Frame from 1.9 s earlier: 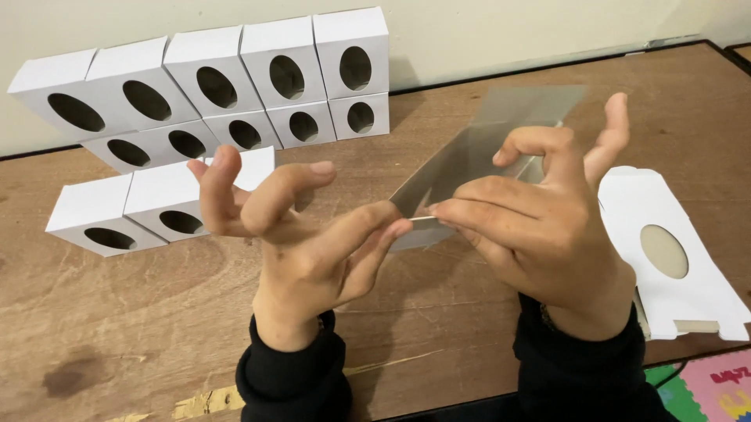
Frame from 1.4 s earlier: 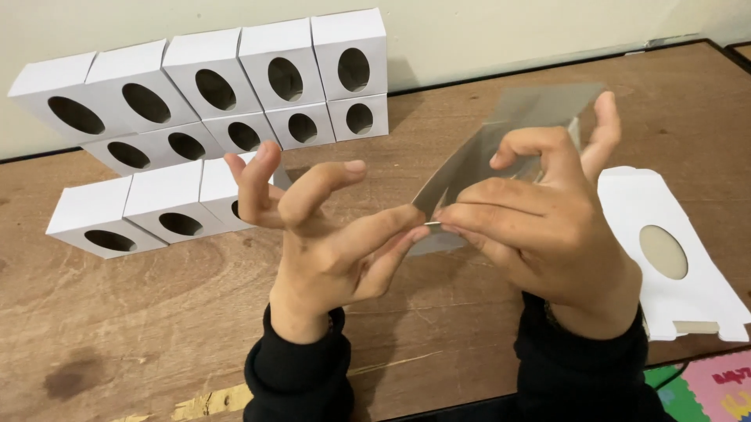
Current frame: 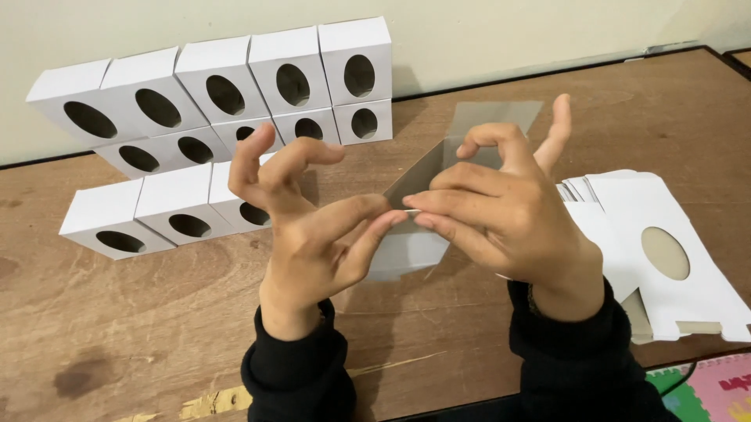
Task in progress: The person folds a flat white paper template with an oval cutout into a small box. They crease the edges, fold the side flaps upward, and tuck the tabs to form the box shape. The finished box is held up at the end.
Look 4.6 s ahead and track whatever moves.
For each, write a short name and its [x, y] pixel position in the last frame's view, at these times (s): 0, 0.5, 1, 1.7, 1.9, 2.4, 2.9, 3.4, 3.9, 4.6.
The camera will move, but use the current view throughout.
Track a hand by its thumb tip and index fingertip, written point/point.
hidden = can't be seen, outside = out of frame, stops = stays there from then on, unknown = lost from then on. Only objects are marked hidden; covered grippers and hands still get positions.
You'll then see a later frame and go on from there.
white cardboard box template with oval cutout: [446, 197] [451, 191] [450, 204] [467, 188] [476, 194] [461, 204] [451, 215] [457, 215] [465, 187] [459, 190]
left hand: [394, 204]/[383, 214] [389, 195]/[384, 206] [400, 202]/[398, 210] [396, 208]/[392, 216] [407, 207]/[401, 213] [402, 206]/[396, 212] [411, 217]/[409, 227] [410, 214]/[402, 224] [403, 206]/[398, 213] [404, 203]/[400, 211]
right hand: [416, 216]/[409, 208] [429, 208]/[431, 208] [429, 202]/[437, 209] [422, 202]/[426, 208] [433, 196]/[446, 209] [426, 222]/[427, 212] [427, 221]/[436, 226] [428, 224]/[444, 225] [433, 209]/[451, 215] [433, 213]/[444, 213]

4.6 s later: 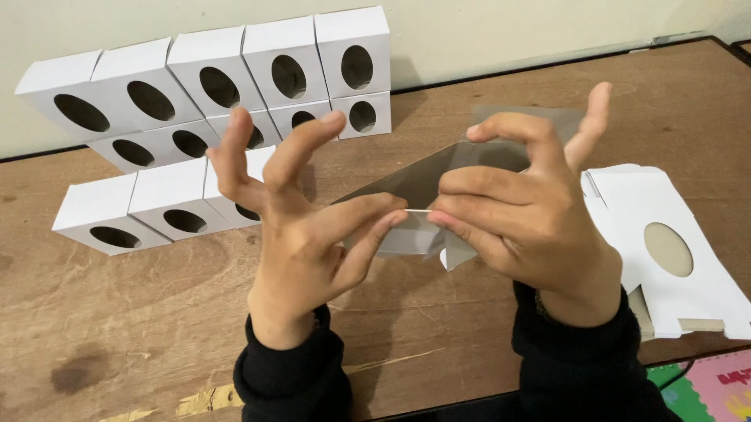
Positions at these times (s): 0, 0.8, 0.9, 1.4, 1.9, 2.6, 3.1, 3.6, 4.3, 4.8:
white cardboard box template with oval cutout: [455, 188] [459, 188] [454, 186] [457, 192] [468, 173] [492, 129] [480, 144] [462, 130] [454, 150] [451, 149]
left hand: [398, 202]/[395, 210] [412, 209]/[407, 217] [407, 216]/[400, 219] [361, 211]/[353, 212] [442, 205]/[417, 201] [454, 182]/[422, 152] [423, 180]/[405, 180] [363, 168]/[359, 171] [409, 152]/[327, 127] [360, 149]/[318, 138]
right hand: [429, 212]/[441, 211] [428, 214]/[439, 215] [429, 222]/[441, 216] [463, 195]/[476, 185] [468, 183]/[483, 167] [575, 112]/[563, 167] [538, 108]/[570, 100] [462, 145]/[601, 61] [433, 164]/[581, 74] [447, 166]/[618, 30]

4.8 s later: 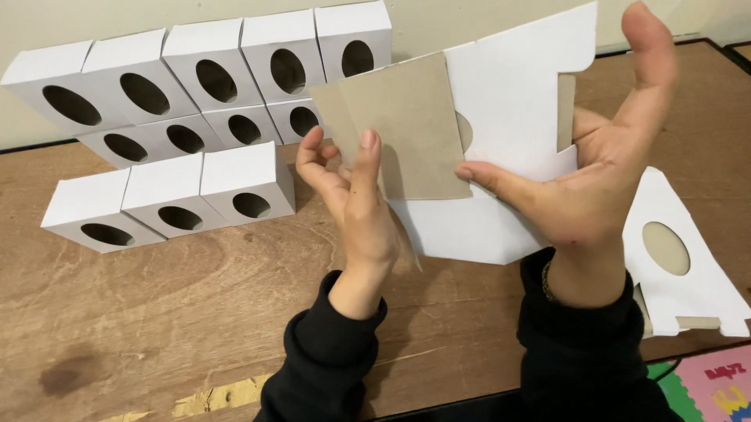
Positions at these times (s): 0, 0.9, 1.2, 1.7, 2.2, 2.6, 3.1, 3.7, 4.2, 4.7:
white cardboard box template with oval cutout: [460, 143] [430, 190] [432, 190] [439, 164] [451, 154] [453, 153] [469, 136] [470, 129] [477, 139] [469, 156]
left hand: [367, 142]/[321, 131] [392, 188]/[389, 165] [398, 183]/[391, 161] [358, 155]/[369, 135] [356, 174]/[375, 144] [355, 183]/[387, 158] [352, 192]/[389, 202] [397, 183]/[411, 153] [393, 193]/[409, 164] [379, 173]/[327, 169]
right hand: [456, 160]/[635, 22] [436, 200]/[471, 130] [439, 180]/[473, 136] [426, 199]/[435, 196] [426, 197]/[437, 200] [422, 212]/[430, 206] [429, 182]/[440, 196] [428, 178]/[430, 183] [481, 152]/[490, 142] [475, 150]/[481, 162]

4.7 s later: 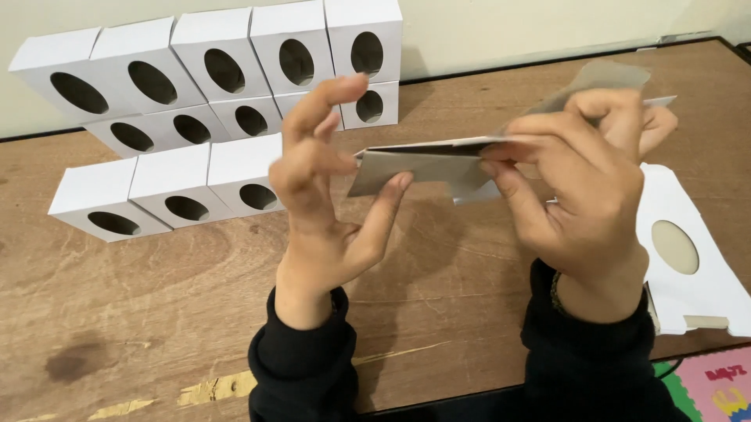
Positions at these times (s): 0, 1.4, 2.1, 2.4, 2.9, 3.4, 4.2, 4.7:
white cardboard box template with oval cutout: [487, 152] [484, 156] [494, 148] [490, 161] [482, 173] stops
left hand: [395, 168]/[346, 162] [426, 180]/[417, 200] [435, 184]/[405, 194] [444, 191]/[416, 204] [429, 192]/[406, 206] [433, 193]/[406, 208] [434, 188]/[403, 213] [433, 188]/[401, 213]
right hand: [492, 146]/[497, 159] [454, 172]/[465, 183] [456, 176]/[469, 178] [452, 178]/[462, 189] [452, 182]/[453, 190] [451, 182]/[445, 190] [455, 179]/[453, 195] [452, 179]/[450, 195]

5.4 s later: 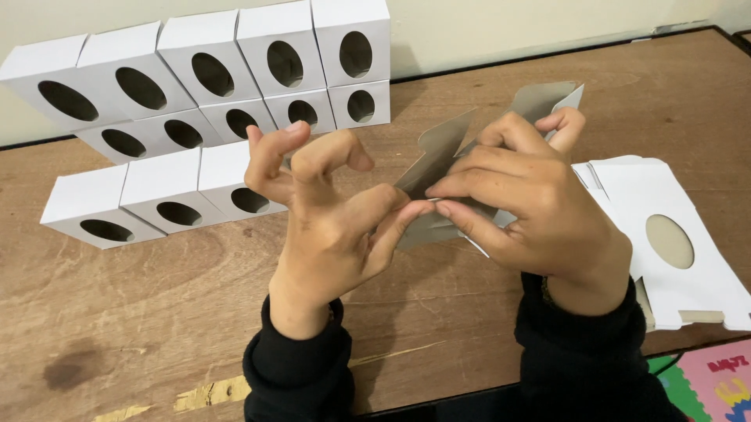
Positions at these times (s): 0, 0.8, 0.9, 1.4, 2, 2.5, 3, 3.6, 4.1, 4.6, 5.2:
white cardboard box template with oval cutout: [472, 178] [481, 172] [483, 172] [489, 165] [492, 162] [476, 169] [452, 171] [439, 164] [437, 174] [444, 173] [449, 173]
left hand: [428, 201]/[389, 218] [437, 211]/[396, 228] [438, 212]/[401, 225] [404, 210]/[387, 229] [429, 198]/[392, 237] [411, 192]/[402, 209] [396, 192]/[375, 212] [389, 173]/[416, 167] [429, 190]/[407, 215] [431, 187]/[411, 194] [438, 188]/[413, 200]
right hand: [426, 200]/[438, 201] [445, 202]/[451, 212] [444, 212]/[445, 212] [452, 222]/[453, 201] [456, 196]/[450, 201] [461, 187]/[461, 198] [449, 170]/[427, 184] [444, 165]/[471, 192] [439, 189]/[453, 199] [445, 185]/[463, 198] [453, 188]/[473, 204]

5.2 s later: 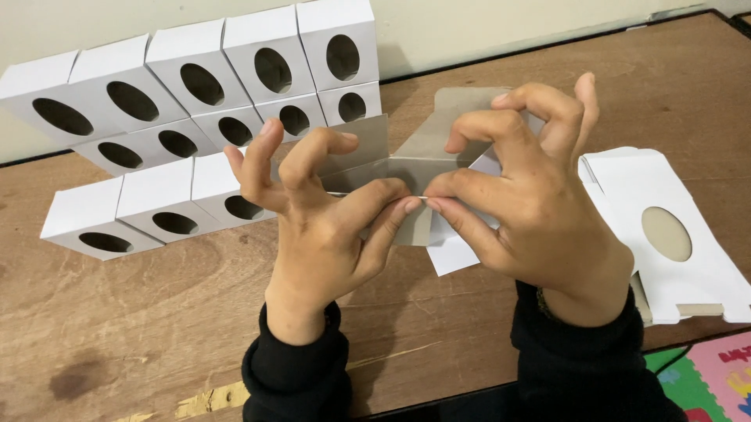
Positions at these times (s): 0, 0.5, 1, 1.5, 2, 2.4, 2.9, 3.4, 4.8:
white cardboard box template with oval cutout: [425, 178] [422, 183] [424, 182] [421, 177] [437, 185] [440, 186] [434, 187] [433, 195] [443, 188]
left hand: [412, 195]/[391, 206] [409, 203]/[391, 215] [411, 200]/[386, 216] [409, 202]/[373, 228] [389, 218]/[362, 221] [399, 222]/[370, 223] [380, 220]/[363, 218] [369, 226]/[370, 209] [374, 204]/[361, 217]
right hand: [429, 193]/[452, 208] [427, 203]/[441, 213] [426, 201]/[440, 210] [425, 202]/[437, 205] [447, 195]/[452, 216] [434, 202]/[452, 219] [430, 211]/[455, 221] [422, 228]/[472, 234] [414, 204]/[442, 207]

